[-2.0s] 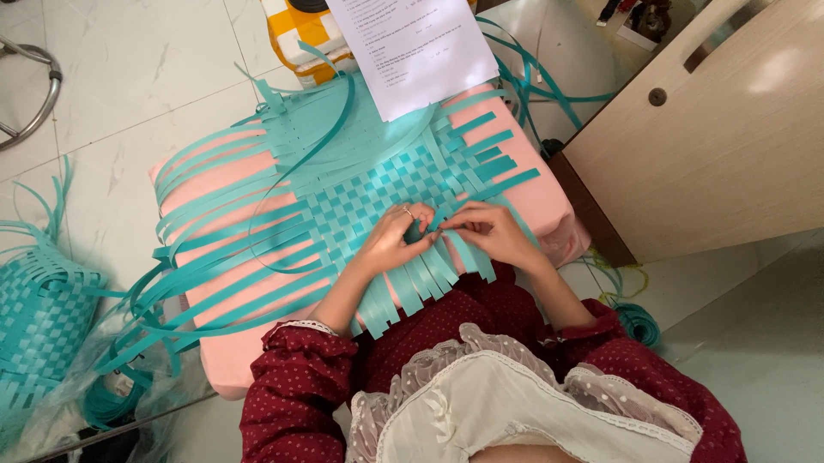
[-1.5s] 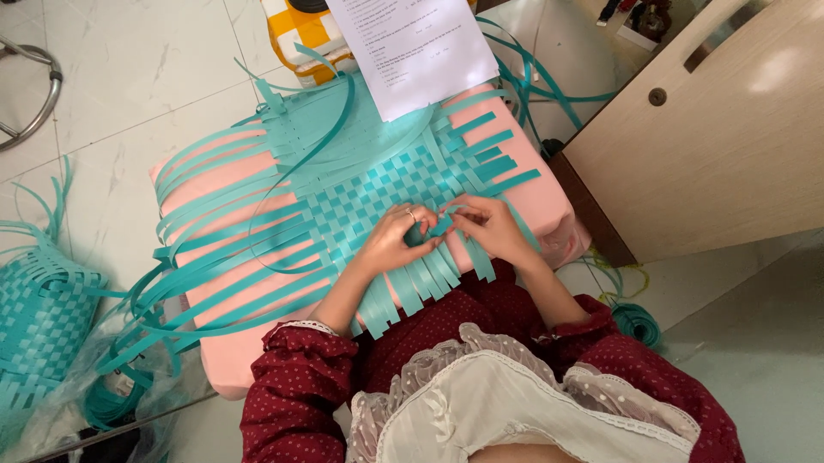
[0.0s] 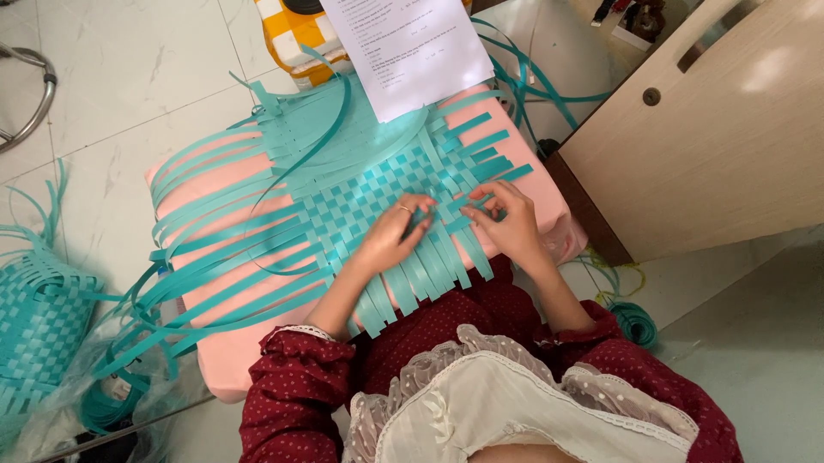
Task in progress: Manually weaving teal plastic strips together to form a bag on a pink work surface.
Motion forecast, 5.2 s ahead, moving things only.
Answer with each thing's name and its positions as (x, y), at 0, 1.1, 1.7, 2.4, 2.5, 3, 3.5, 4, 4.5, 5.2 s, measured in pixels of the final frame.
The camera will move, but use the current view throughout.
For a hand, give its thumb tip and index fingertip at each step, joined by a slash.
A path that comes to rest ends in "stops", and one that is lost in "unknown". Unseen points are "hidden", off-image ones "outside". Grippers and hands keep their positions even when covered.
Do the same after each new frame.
left hand: (428, 222)/(436, 204) (455, 228)/(449, 213) (457, 234)/(452, 207) (455, 235)/(473, 213) (453, 233)/(469, 216) (473, 222)/(464, 199) (474, 222)/(468, 208) (461, 214)/(461, 194) (436, 201)/(443, 179) (435, 191)/(441, 173)
right hand: (465, 209)/(469, 196) (471, 219)/(463, 206) (472, 202)/(484, 192) (487, 203)/(493, 201) (492, 202)/(500, 201) (493, 198)/(502, 199) (498, 221)/(498, 199) (501, 217)/(499, 194) (505, 195)/(499, 185) (515, 180)/(512, 172)

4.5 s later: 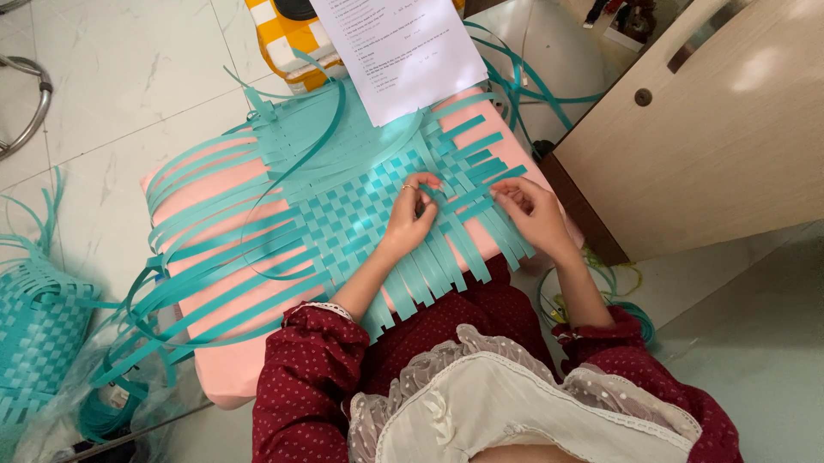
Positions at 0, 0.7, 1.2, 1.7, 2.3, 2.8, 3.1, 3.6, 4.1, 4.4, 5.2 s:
left hand: (430, 204)/(437, 182) (428, 194)/(434, 176) (382, 164)/(388, 148) (307, 306)/(296, 272) (316, 284)/(296, 259) (319, 287)/(315, 256) (349, 283)/(333, 249) stops
right hand: (497, 198)/(492, 187) (507, 182)/(504, 175) (492, 199)/(500, 177) (471, 210)/(485, 187) (471, 207)/(482, 185) (475, 204)/(489, 180) (448, 221)/(456, 196) (371, 312)/(353, 269) (373, 313)/(355, 297) (366, 303)/(358, 299) (331, 231)/(346, 240)

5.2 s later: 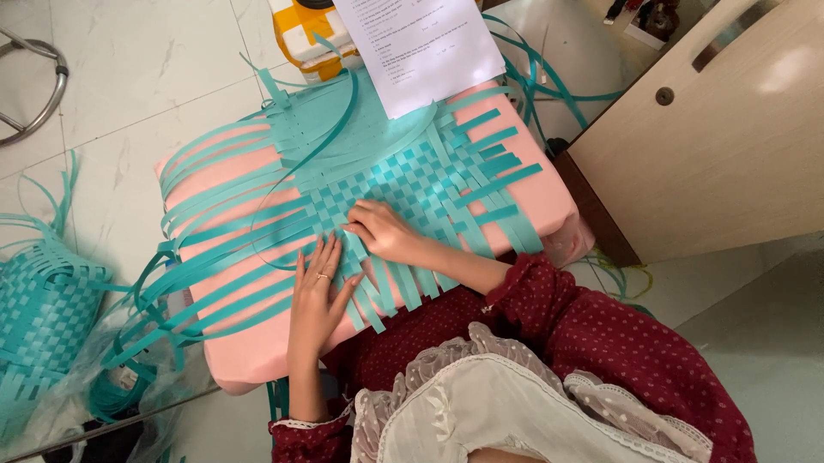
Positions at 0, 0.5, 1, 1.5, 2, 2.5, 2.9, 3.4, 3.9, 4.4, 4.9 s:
dark teal plastic strip: (348, 261) (347, 256) (346, 254) (346, 253) (374, 242) (378, 241) (378, 238) (383, 236) (372, 232) (355, 242) (364, 241)
left hand: (363, 276)/(343, 239) (341, 263)/(307, 232) (339, 270)/(310, 218) (366, 255)/(325, 210) (381, 249)/(381, 242) (381, 249)/(369, 260) (378, 250)/(363, 264) (374, 255)/(373, 261) (368, 250)/(362, 260) (374, 250)/(367, 245) (384, 257)/(356, 215)
right hand: (345, 223)/(360, 232) (346, 220)/(361, 228) (346, 224)/(353, 229) (346, 226)/(352, 222) (435, 204)/(436, 194) (489, 209)/(500, 202) (515, 193)/(530, 179) (595, 402)/(518, 314) (649, 359)/(568, 250) (359, 249)/(356, 234) (360, 222)/(368, 222)

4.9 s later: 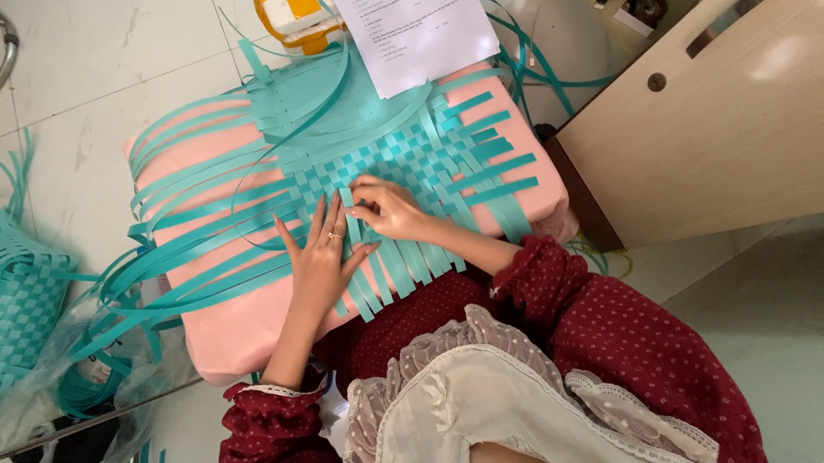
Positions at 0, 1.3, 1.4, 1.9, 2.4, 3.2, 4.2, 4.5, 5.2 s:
dark teal plastic strip: (353, 228) (333, 235) (333, 236) (324, 239) stops
left hand: (375, 244)/(345, 201) (331, 248)/(305, 200) (328, 240)/(301, 197) (375, 263)/(351, 226) (400, 284)/(376, 241) unknown
right hand: (348, 207)/(356, 208) (344, 230)/(358, 226) (347, 226)/(347, 219) (350, 227)/(343, 216) (345, 219)/(347, 217) (341, 211)/(325, 200) (358, 216)/(335, 216) (352, 213)/(333, 212) (360, 231)/(354, 233)

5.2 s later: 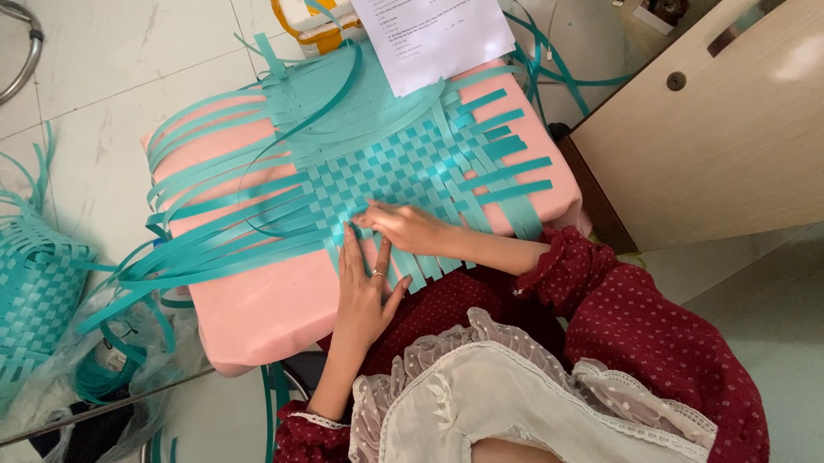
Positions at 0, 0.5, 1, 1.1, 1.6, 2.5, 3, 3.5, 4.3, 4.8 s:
left hand: (412, 277)/(389, 235) (412, 277)/(389, 235) (412, 278)/(388, 237) (412, 277)/(388, 239) (412, 276)/(385, 249) (412, 276)/(386, 245) (412, 278)/(389, 238) (386, 294)/(383, 258) (357, 256)/(338, 224) (357, 256)/(336, 225)
right hand: (371, 225)/(365, 227) (367, 223)/(369, 230) (384, 235)/(374, 241) (385, 238)/(372, 242) (388, 254)/(370, 256) (390, 252)/(374, 256) (397, 215)/(386, 202) (379, 236)/(366, 207) (375, 236)/(366, 203) (493, 174)/(499, 131)

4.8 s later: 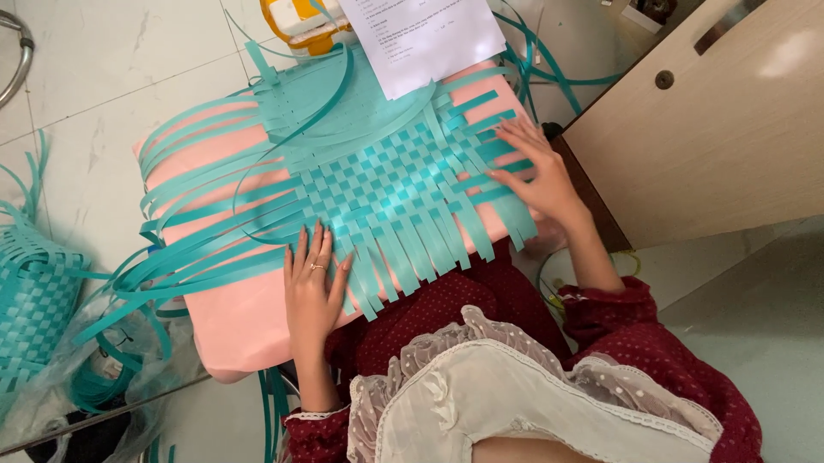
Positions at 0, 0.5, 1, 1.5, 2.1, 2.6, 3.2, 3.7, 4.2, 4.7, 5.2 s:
dark teal plastic strip: (339, 239) (339, 239) (355, 233) (356, 231) (357, 231) (356, 231) (356, 232) (353, 232) (342, 236) stops
left hand: (351, 259)/(329, 229) (350, 258)/(330, 229) (356, 226)/(350, 195) (351, 235)/(360, 207) (350, 235)/(357, 217) (349, 234)/(354, 226) (348, 234)/(353, 225) (346, 237)/(349, 219) (358, 261)/(335, 229) (344, 256)/(318, 229) (351, 259)/(332, 229)
right hand: (484, 175)/(489, 132) (485, 169)/(486, 133) (485, 163)/(482, 136) (484, 161)/(481, 137) (484, 160)/(482, 136) (484, 160)/(483, 136) (484, 161)/(483, 136) (486, 160)/(487, 136) (397, 247)/(384, 215) (372, 267)/(358, 225) (373, 271)/(357, 225)

